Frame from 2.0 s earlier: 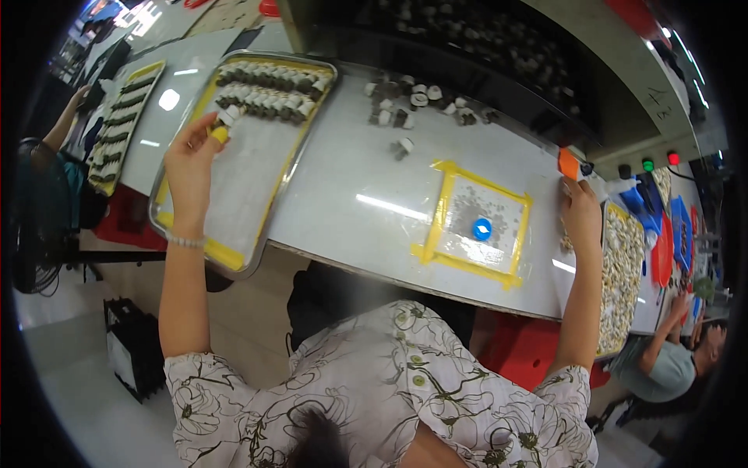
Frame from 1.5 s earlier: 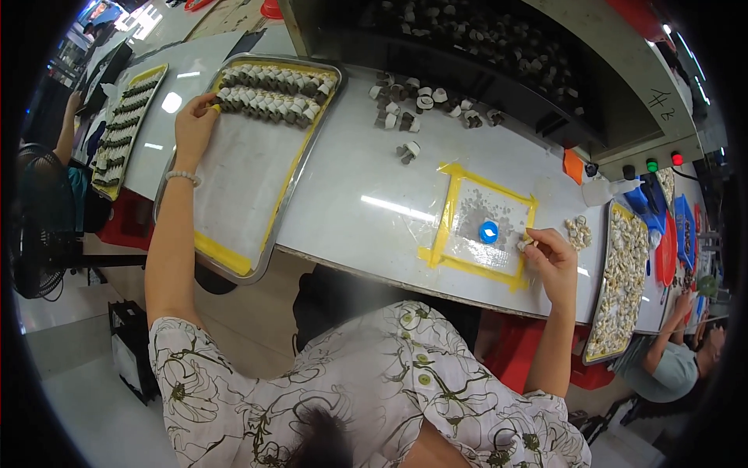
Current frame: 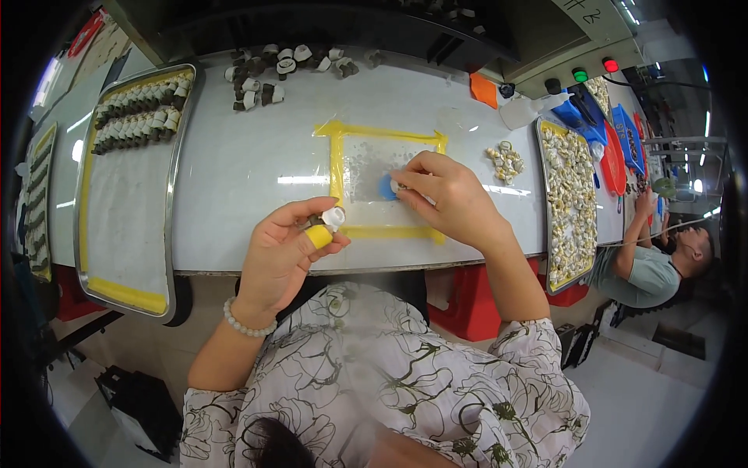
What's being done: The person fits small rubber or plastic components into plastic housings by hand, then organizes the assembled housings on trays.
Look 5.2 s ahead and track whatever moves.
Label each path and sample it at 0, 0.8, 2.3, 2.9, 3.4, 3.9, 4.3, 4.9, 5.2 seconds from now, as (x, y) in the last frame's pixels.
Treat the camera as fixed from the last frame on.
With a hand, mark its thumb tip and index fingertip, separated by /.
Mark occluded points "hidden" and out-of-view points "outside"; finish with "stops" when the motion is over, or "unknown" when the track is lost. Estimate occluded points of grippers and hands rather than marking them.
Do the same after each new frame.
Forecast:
dark and white plastic housing: (328, 219) (363, 213) (87, 165) (90, 149) hidden hidden hidden hidden hidden
small white and gold insert: (397, 186) (398, 203) (90, 154) (93, 138) hidden hidden hidden hidden hidden
dark and white plastic housing: (244, 101) (244, 101) (244, 101) (244, 101) (246, 99) (233, 122) (273, 218) (362, 215) (362, 217)
small white and gold insert: hidden hidden (499, 181) (476, 186) (451, 200) (396, 184) (393, 180) (397, 200) (384, 214)
left hand: (319, 228)/(328, 201) (350, 220)/(354, 200) (87, 180)/(82, 166) (92, 157)/(87, 138) (243, 114)/(246, 87) (224, 131)/(233, 108) (266, 200)/(281, 185) (350, 224)/(356, 202) (349, 227)/(356, 207)
right hand: (406, 193)/(400, 177) (403, 216)/(397, 189) (500, 182)/(500, 172) (476, 191)/(483, 176) (454, 209)/(455, 191) (402, 194)/(399, 176) (404, 194)/(399, 180) (401, 212)/(398, 187) (387, 227)/(383, 198)

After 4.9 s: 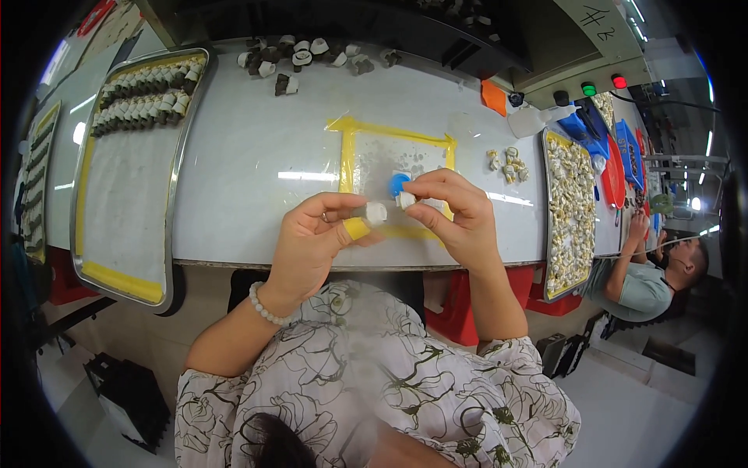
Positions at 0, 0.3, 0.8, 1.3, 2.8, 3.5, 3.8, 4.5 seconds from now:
dark and white plastic housing: (370, 213) (371, 216) (362, 221) (185, 165) hidden hidden hidden hidden
small white and gold insert: (406, 200) (393, 213) (384, 217) (189, 147) hidden hidden hidden hidden
dark and white plastic housing: hidden hidden hidden hidden (271, 104) (351, 211) (359, 209) (368, 211)
small white and gold insert: hidden hidden hidden (499, 167) (429, 203) (409, 187) (403, 188) (404, 205)
left hand: (358, 221)/(365, 199) (357, 224)/(365, 205) (358, 226)/(364, 209) (172, 182)/(159, 161) (266, 115)/(272, 93) (339, 221)/(343, 195) (347, 217)/(352, 196) (353, 220)/(357, 199)
right hand: (409, 212)/(408, 188) (395, 226)/(393, 197) (392, 233)/(386, 208) (507, 180)/(499, 161) (430, 218)/(430, 203) (415, 196)/(412, 180) (412, 199)/(407, 183) (405, 217)/(404, 191)

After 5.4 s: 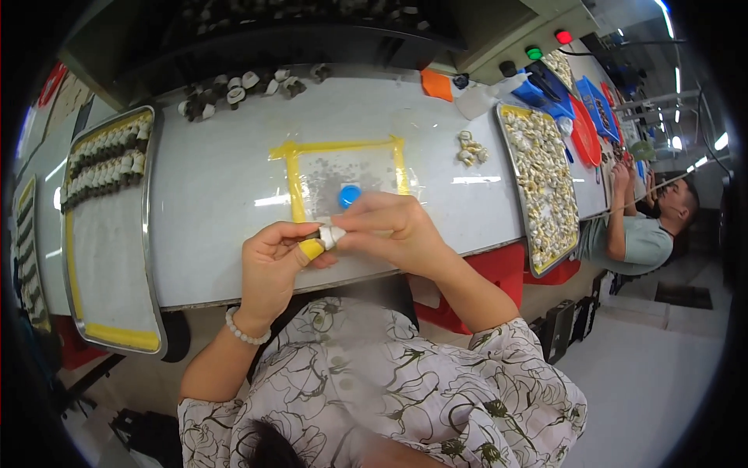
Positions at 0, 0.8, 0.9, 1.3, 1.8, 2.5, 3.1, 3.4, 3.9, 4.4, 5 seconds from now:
dark and white plastic housing: (321, 236) (115, 209) (73, 198) (72, 175) (68, 159) (70, 159) hidden hidden hidden hidden hidden
small white and gold insert: (338, 233) (119, 188) (74, 186) hidden hidden hidden hidden hidden hidden hidden hidden
translucent squeeze bottle: (476, 102) (481, 104) (481, 101) (480, 173) (430, 201) (397, 197) (418, 182) (477, 115) stops
dark and white plastic housing: hidden hidden hidden hidden hidden hidden hidden hidden (193, 111) (206, 151) (288, 231)
small white and gold insert: hidden hidden hidden hidden hidden hidden hidden hidden hidden (474, 156) (404, 195)
left hand: (313, 243)/(318, 227) (118, 227)/(106, 205) (77, 210)/(69, 194) (72, 170)/(67, 160) (65, 170)/(64, 161) (68, 169)/(66, 162) (69, 171)/(64, 164) (61, 165)/(51, 155) (185, 130)/(190, 91) (203, 160)/(201, 142) (273, 233)/(281, 207)
right hand: (348, 246)/(338, 223) (473, 106)/(479, 98) (476, 102)/(480, 97) (480, 172)/(471, 152) (421, 220)/(428, 195) (404, 212)/(418, 184) (418, 201)/(423, 170) (470, 125)/(472, 109) (470, 117)/(477, 104) (478, 166)/(480, 151) (415, 204)/(407, 189)

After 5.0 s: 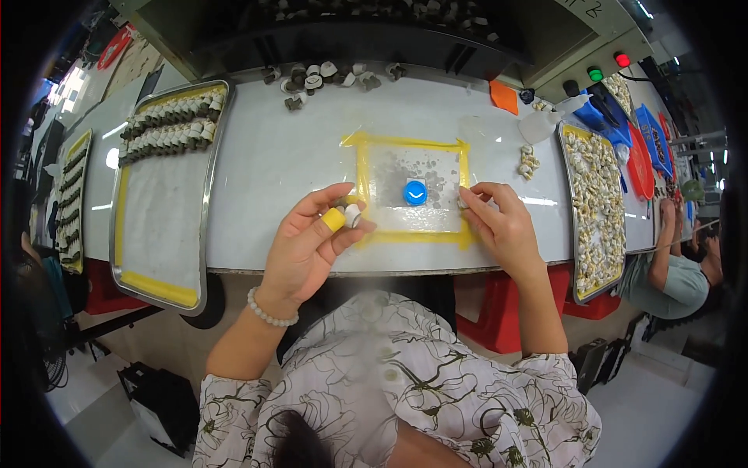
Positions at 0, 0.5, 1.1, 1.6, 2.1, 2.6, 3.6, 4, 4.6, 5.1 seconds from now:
dark and white plastic housing: (349, 215) (360, 217) (360, 221) (374, 223) (385, 219) (384, 226) (193, 171) stops
small white and gold insert: (464, 199) (454, 201) (419, 193) (423, 189) (408, 212) (397, 223) (199, 159) stops
dark and white plastic housing: hidden hidden hidden hidden (294, 102) (294, 102) (294, 102) (294, 102) (316, 186) (378, 218)
small white and gold insert: hidden hidden hidden hidden hidden hidden (499, 180) (490, 185) (442, 192) (418, 188)
left hand: (335, 215)/(346, 192) (350, 221)/(359, 198) (354, 234)/(365, 208) (365, 231)/(372, 204) (368, 226)/(373, 207) (373, 232)/(379, 217) (194, 182)/(189, 167) (246, 137)/(243, 111) (318, 195)/(321, 171) (366, 225)/(370, 205)
right hand: (473, 210)/(468, 194) (459, 211)/(457, 194) (428, 204)/(419, 186) (432, 200)/(426, 181) (415, 224)/(407, 197) (408, 236)/(399, 213) (505, 188)/(505, 168) (495, 195)/(496, 177) (456, 198)/(451, 180) (432, 199)/(422, 184)

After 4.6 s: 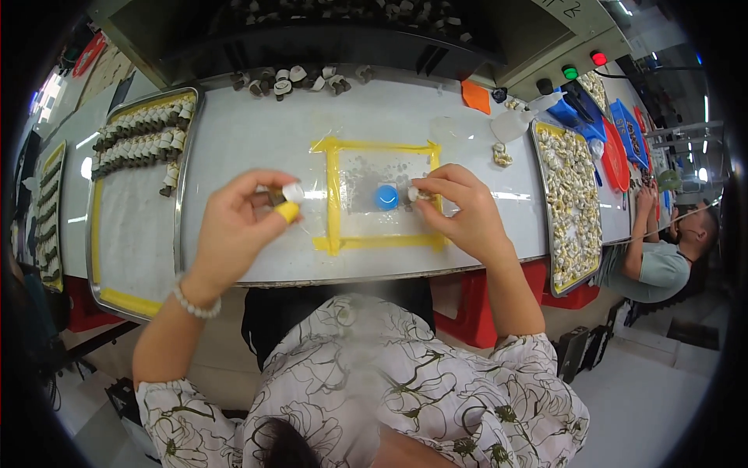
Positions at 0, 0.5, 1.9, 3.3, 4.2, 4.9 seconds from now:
dark and white plastic housing: (288, 194) (350, 223) (270, 227) (158, 188) stops
small white and gold insert: (414, 194) (389, 191) (292, 218) (160, 174) stops
dark and white plastic housing: hidden hidden hidden hidden (244, 129) (347, 218)
small white and gold insert: hidden hidden hidden (457, 189) (428, 208) (399, 195)
left hand: (290, 204)/(291, 179) (339, 231)/(342, 211) (262, 236)/(254, 214) (155, 201)/(155, 179) (246, 142)/(245, 127) (333, 227)/(339, 206)
right hand: (428, 199)/(423, 181) (404, 201)/(393, 186) (482, 171)/(486, 155) (459, 199)/(459, 179) (438, 216)/(438, 204) (409, 202)/(402, 186)

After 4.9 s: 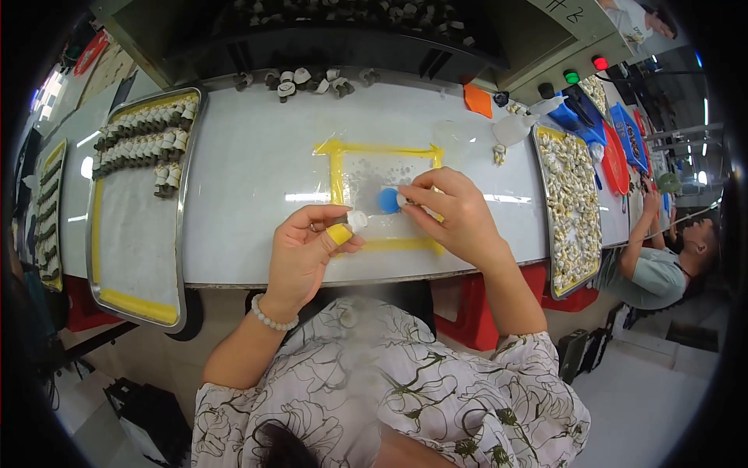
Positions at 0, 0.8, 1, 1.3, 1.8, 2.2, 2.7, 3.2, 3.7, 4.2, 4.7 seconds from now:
dark and white plastic housing: (352, 221) (359, 224) (360, 222) (364, 229) (306, 234) (134, 198) (151, 191) stops
small white and gold insert: (403, 199) (398, 198) (388, 213) (377, 224) (323, 226) (140, 186) (154, 178) stops
dark and white plastic housing: hidden hidden hidden hidden (281, 91) (281, 91) (281, 91) (282, 90) (289, 127) (300, 175) (347, 227)
small white and gold insert: hidden (496, 153) (496, 153) (496, 153) (496, 153) (493, 157) (467, 178) (456, 195) (402, 200) (397, 198) (396, 197)
left hand: (338, 230)/(344, 209) (347, 231)/(350, 210) (346, 230)/(349, 210) (349, 235)/(355, 217) (291, 246)/(289, 220) (134, 211)/(127, 189) (147, 209)/(144, 183) (279, 101)/(280, 81) (297, 176)/(313, 152) (303, 192)/(300, 170) (347, 235)/(353, 210)
right hand: (413, 206)/(407, 190) (406, 207)/(397, 189) (395, 222)/(387, 199) (389, 233)/(377, 212) (466, 178)/(467, 166) (498, 163)/(502, 153) (473, 189)/(475, 171) (460, 205)/(462, 185) (407, 209)/(403, 191) stops

